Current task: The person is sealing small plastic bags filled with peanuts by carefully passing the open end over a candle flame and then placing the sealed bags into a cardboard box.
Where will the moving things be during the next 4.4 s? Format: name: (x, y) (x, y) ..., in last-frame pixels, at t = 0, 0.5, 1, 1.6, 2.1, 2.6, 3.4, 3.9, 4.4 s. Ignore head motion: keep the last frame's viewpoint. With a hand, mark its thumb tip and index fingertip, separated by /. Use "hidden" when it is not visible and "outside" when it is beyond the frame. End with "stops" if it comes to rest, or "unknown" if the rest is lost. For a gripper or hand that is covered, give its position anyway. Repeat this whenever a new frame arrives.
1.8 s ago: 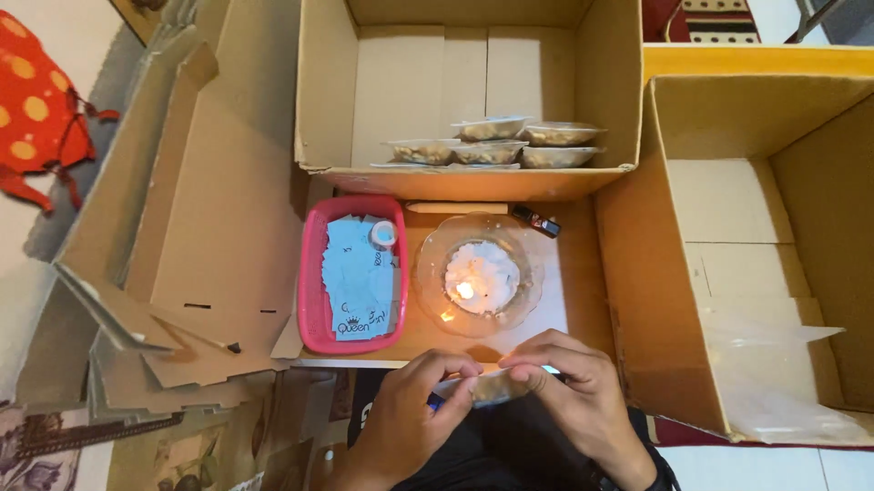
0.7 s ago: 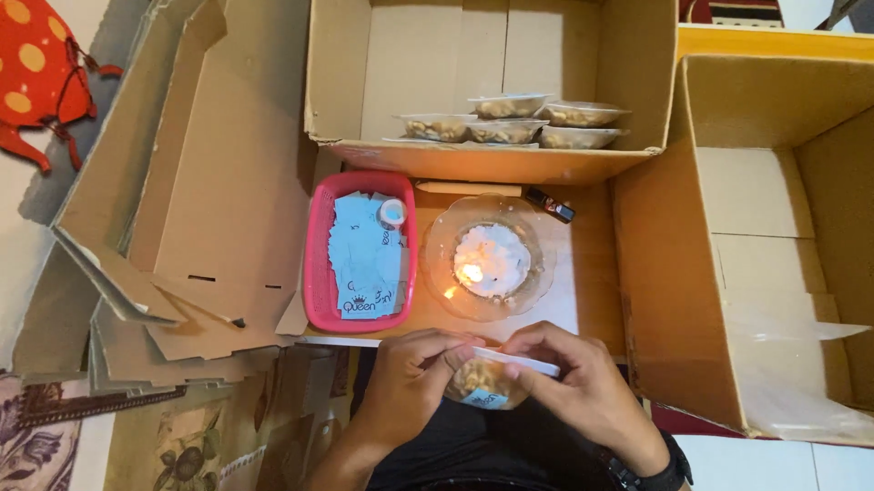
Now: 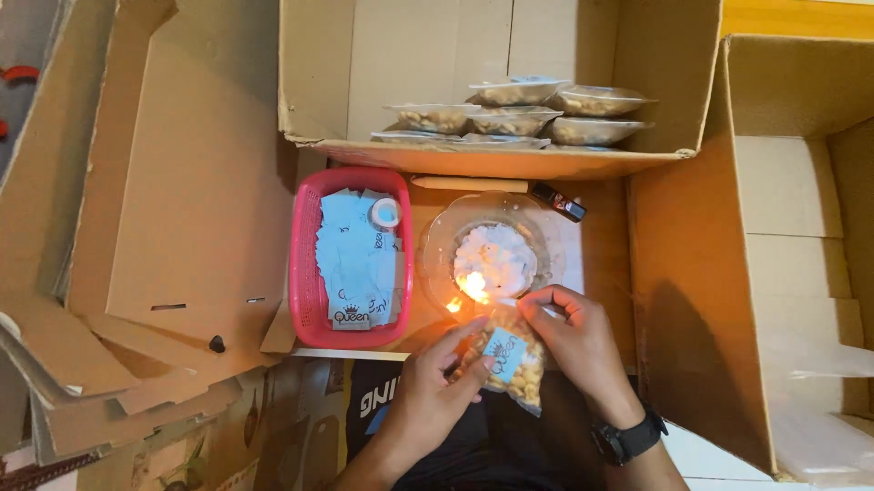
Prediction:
labeled plastic bag of peanuts: (508, 357) (508, 351) (508, 362) (510, 420) (531, 432) (500, 424) outside (511, 488) (531, 147)
left hand: (492, 361)/(490, 320) (491, 353)/(484, 306) (486, 366)/(479, 321) (491, 444)/(494, 411) (518, 478)/(513, 462) (501, 464)/(503, 449) outside (483, 434)/(519, 401) (458, 107)/(499, 82)
right hand: (524, 306)/(519, 311) (523, 298)/(518, 303) (524, 310)/(519, 313) (549, 428)/(541, 422) outside/(528, 480) outside/(503, 468) outside outside (570, 94)/(628, 92)

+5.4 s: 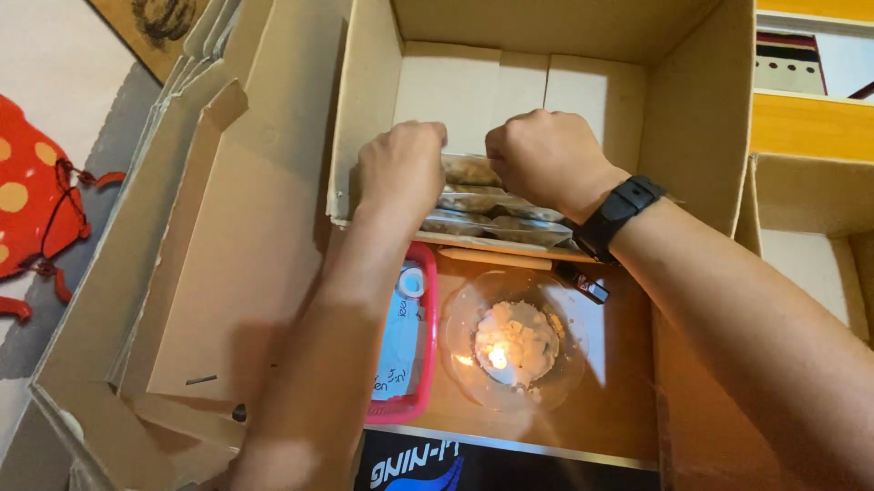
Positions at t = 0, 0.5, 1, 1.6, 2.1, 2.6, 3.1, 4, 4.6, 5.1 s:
left hand: (429, 164)/(439, 156) (424, 162)/(438, 146) (447, 163)/(450, 151) (761, 434)/(762, 435) outside outside unknown
right hand: (503, 155)/(507, 163) (506, 166)/(506, 164) (508, 174)/(514, 168) outside/(863, 466) outside outside outside outside outside outside

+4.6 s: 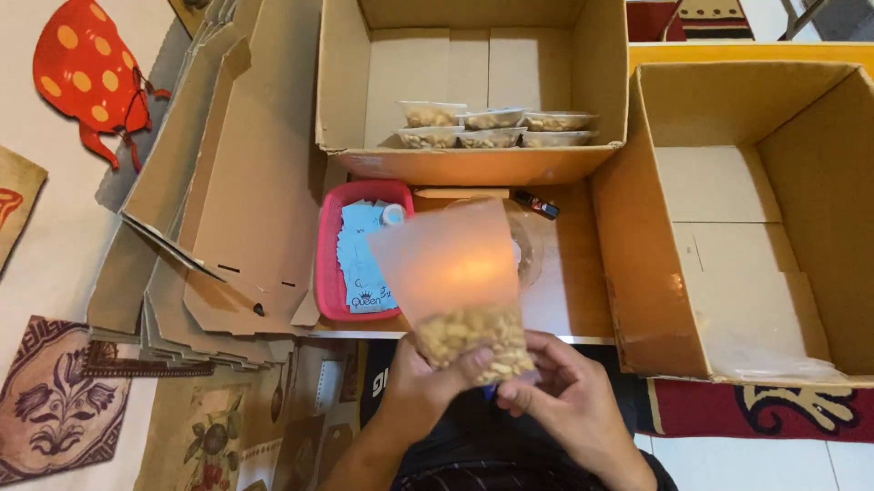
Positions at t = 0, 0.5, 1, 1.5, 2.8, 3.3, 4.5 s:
clear plastic bag of peanuts: (457, 300) (459, 289) (460, 295) (458, 289) (437, 287) (434, 297) (493, 383)
left hand: (495, 357)/(501, 340) (495, 343)/(497, 314) (480, 331)/(484, 314) (482, 321)/(489, 302) (456, 312)/(459, 291) (450, 322)/(460, 305) (503, 401)/(504, 385)
right hand: (498, 390)/(501, 345) (516, 397)/(496, 382) (508, 387)/(496, 402) (492, 385)/(485, 402) (471, 382)/(456, 410) (525, 352)/(497, 364) (447, 317)/(497, 311)

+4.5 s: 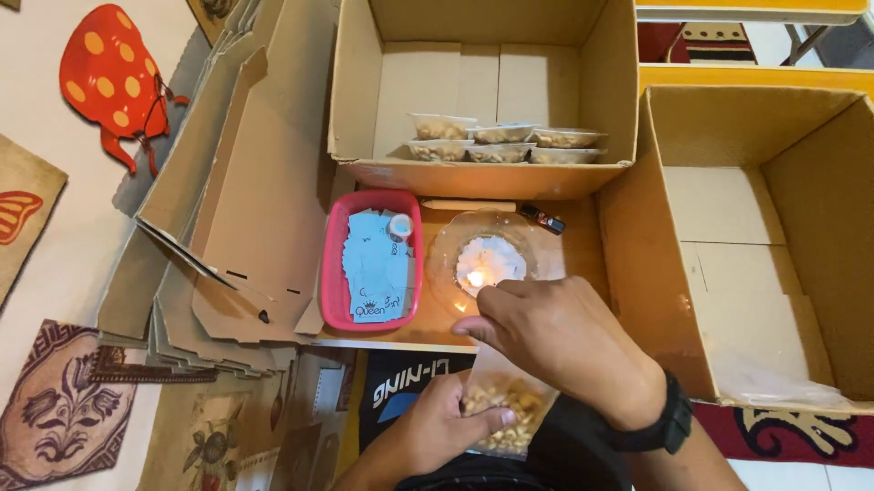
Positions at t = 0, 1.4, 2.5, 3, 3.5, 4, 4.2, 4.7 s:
clear plastic bag of peanuts: (505, 398) (493, 360) (489, 388) (462, 378) (428, 427) (399, 407) (393, 399) (480, 370)
light blue Queen paper label: (370, 310) (370, 310) (370, 310) (370, 310) (370, 310) (356, 302) (335, 292) (544, 310)
left hand: (513, 416)/(513, 400) (497, 413)/(489, 363) (493, 425)/(492, 381) (467, 424)/(467, 394) (424, 464)/(425, 439) (397, 444)/(397, 429) (398, 437)/(400, 416) (467, 417)/(467, 386)
right hand: (461, 330)/(511, 326) (569, 345)/(548, 320) (508, 393)/(494, 379) (476, 389)/(486, 380) (378, 308)/(376, 301) (364, 292)/(369, 288) (361, 292)/(354, 288) (548, 323)/(535, 306)

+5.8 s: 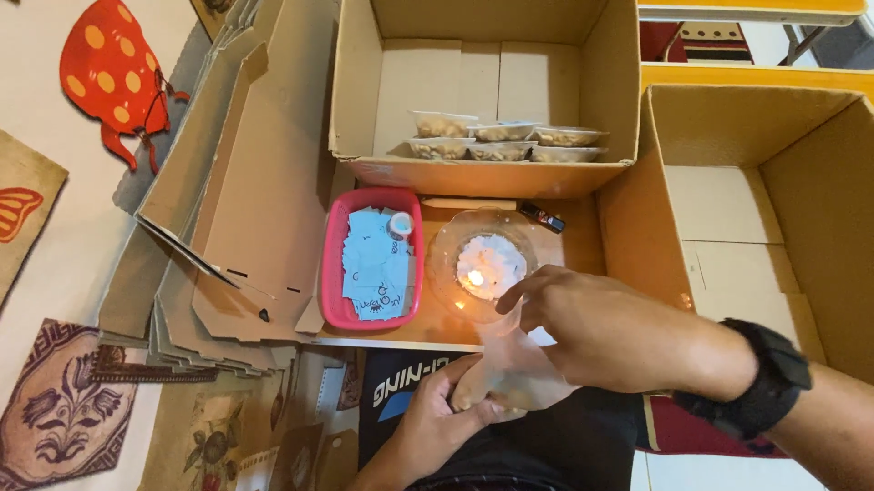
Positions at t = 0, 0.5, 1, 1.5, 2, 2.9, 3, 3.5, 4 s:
clear plastic bag of peanuts: (512, 375) (497, 360) (495, 369) (489, 368) (488, 375) (545, 420) (539, 421) (496, 364) (501, 399)
light blue Queen paper label: (510, 369) (500, 371) (502, 383) (492, 395) (482, 403) (514, 462) (514, 461) (498, 409) (505, 428)
left hand: (505, 402)/(508, 375) (497, 388)/(503, 378) (490, 381)/(509, 353) (482, 372)/(499, 352) (471, 378)/(492, 379) (515, 477)/(518, 444) (513, 470)/(517, 435) (502, 415)/(508, 378) (481, 408)/(496, 363)
right hand: (506, 354)/(519, 350) (512, 361)/(522, 327) (502, 358)/(511, 334) (496, 366)/(488, 316) (506, 369)/(546, 372) (553, 394)/(518, 391) (526, 355)/(530, 378) (576, 371)/(552, 300) (555, 393)/(545, 383)

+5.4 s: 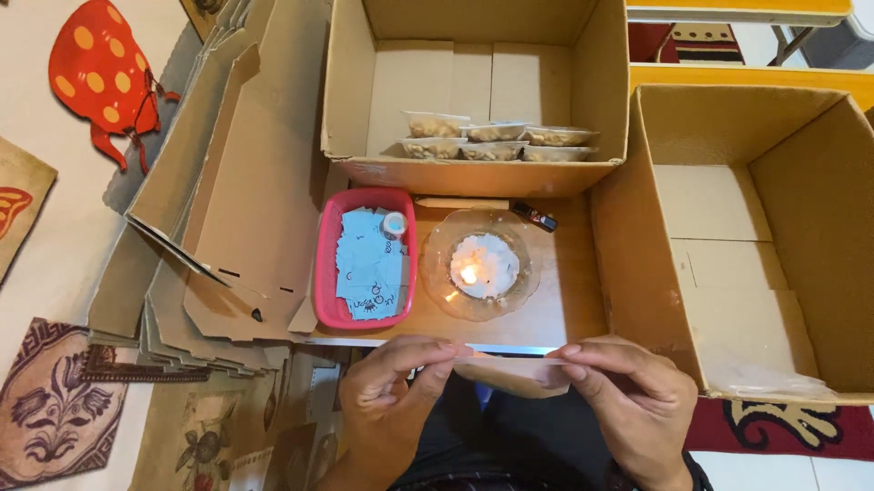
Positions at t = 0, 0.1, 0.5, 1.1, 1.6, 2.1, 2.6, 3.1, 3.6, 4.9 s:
clear plastic bag of peanuts: (511, 374) (513, 374) (516, 388) (509, 378) (498, 363) (476, 374) (480, 366) (486, 368) (499, 378) (510, 371)
left hand: (448, 358)/(460, 349) (453, 361)/(460, 354) (444, 370)/(458, 370) (447, 364)/(456, 359) (448, 362)/(434, 333) (463, 367)/(466, 358) (460, 361)/(465, 359) (442, 365)/(452, 355) (435, 364)/(450, 361) (469, 367)/(475, 370)
right hand: (566, 366)/(567, 354) (568, 367)/(568, 357) (579, 378)/(572, 376) (558, 372)/(566, 353) (557, 367)/(554, 349) (481, 375)/(480, 361) (503, 372)/(502, 357) (534, 364)/(534, 358) (561, 367)/(558, 358) (528, 397)/(519, 347)

